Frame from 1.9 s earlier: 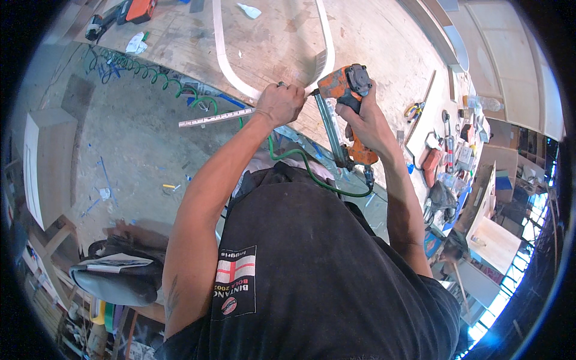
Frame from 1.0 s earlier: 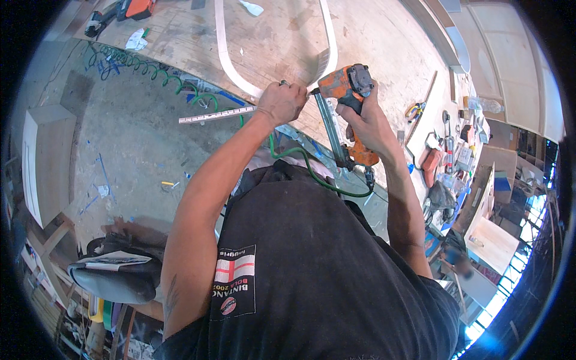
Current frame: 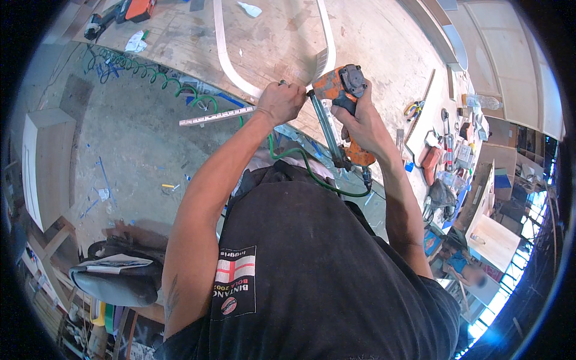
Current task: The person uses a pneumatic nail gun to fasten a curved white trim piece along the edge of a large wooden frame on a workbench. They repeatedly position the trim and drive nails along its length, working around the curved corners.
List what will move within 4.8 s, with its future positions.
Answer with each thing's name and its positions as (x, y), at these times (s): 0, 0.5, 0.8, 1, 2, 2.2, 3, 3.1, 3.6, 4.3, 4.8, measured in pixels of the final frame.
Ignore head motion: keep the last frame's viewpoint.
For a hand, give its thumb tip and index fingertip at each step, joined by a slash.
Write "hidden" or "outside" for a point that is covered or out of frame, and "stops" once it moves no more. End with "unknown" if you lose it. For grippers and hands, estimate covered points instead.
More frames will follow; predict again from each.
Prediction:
orange pneumatic nail gun: (340, 94) (338, 95) (372, 104) (376, 113) (366, 115) (379, 113) stops
curved white wooden frame with trim: (328, 61) (329, 60) (329, 61) (328, 62) (310, 61) (312, 59) (317, 59) (318, 52) (320, 64) (331, 62) (330, 65)
green coiled air hose: (303, 157) (303, 158) (292, 159) (282, 150) (287, 137) (296, 132) stops
left hand: (303, 98)/(297, 95) (302, 98)/(296, 95) (302, 100)/(295, 96) (298, 101)/(291, 96) (283, 99)/(272, 96) (284, 99)/(274, 95) (284, 104)/(274, 99) (285, 104)/(275, 99) (268, 109)/(265, 90) (259, 106)/(265, 89) (259, 108)/(265, 91)
right hand: (336, 107)/(355, 86) (334, 108)/(353, 85) (367, 108)/(383, 98) (382, 109)/(384, 107) (356, 127)/(362, 136) (318, 97)/(323, 86) (335, 55)/(326, 46) (321, 76)/(311, 66) (306, 96)/(299, 87) stops

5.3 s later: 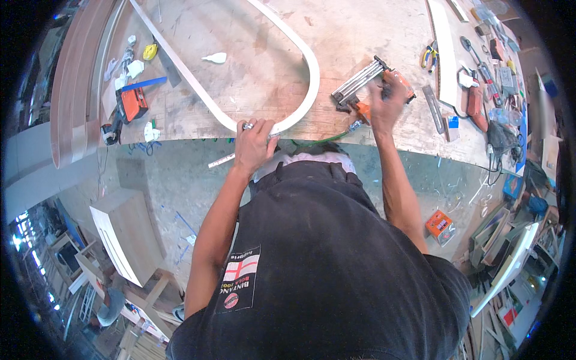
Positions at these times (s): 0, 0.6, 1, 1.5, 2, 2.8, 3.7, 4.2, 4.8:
orange pneumatic nail gun: (373, 88) (382, 93) (404, 119) (388, 122) (318, 114) (319, 116) (314, 120) (310, 120) (306, 125)
curved white wooden frame with trim: (314, 72) (314, 72) (314, 72) (318, 69) (317, 62) stops
green coiled air hose: (324, 140) (321, 140) (301, 164) (302, 179) (296, 184) (294, 179) (286, 180) (284, 179) (280, 181)
left hand: (276, 139)/(274, 122) (283, 131)/(279, 118) (283, 132)/(279, 118) (289, 130)/(285, 118) (295, 128)/(290, 118) stops
right hand: (368, 84)/(388, 75) (377, 97)/(395, 105) (392, 129)/(410, 128) (387, 127)/(403, 117) (334, 122)/(351, 98) (333, 125)/(356, 96) (328, 130)/(351, 100) (325, 133)/(347, 102) (319, 137)/(344, 108)

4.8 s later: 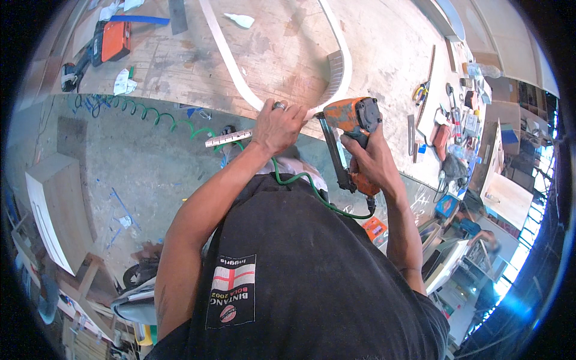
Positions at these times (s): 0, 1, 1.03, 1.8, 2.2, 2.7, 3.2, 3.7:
orange pneumatic nail gun: (352, 129) (348, 133) (349, 134) (371, 120) (366, 124) stops
curved white wooden frame with trim: (347, 65) (347, 67) (348, 68) (332, 60) (323, 58) stops
green coiled air hose: (303, 175) (298, 177) (298, 178) (314, 161) (312, 157) (317, 160) stops
left hand: (305, 119)/(302, 114) (305, 120)/(301, 114) (304, 121)/(301, 114) (297, 111)/(281, 108) (302, 103)/(283, 100) (315, 82)/(298, 85) (318, 83)/(306, 78) (322, 86)/(313, 81)
right hand: (345, 140)/(364, 119) (342, 144)/(359, 123) (345, 144)/(362, 124) (380, 118)/(380, 112) (375, 123)/(371, 117) stops

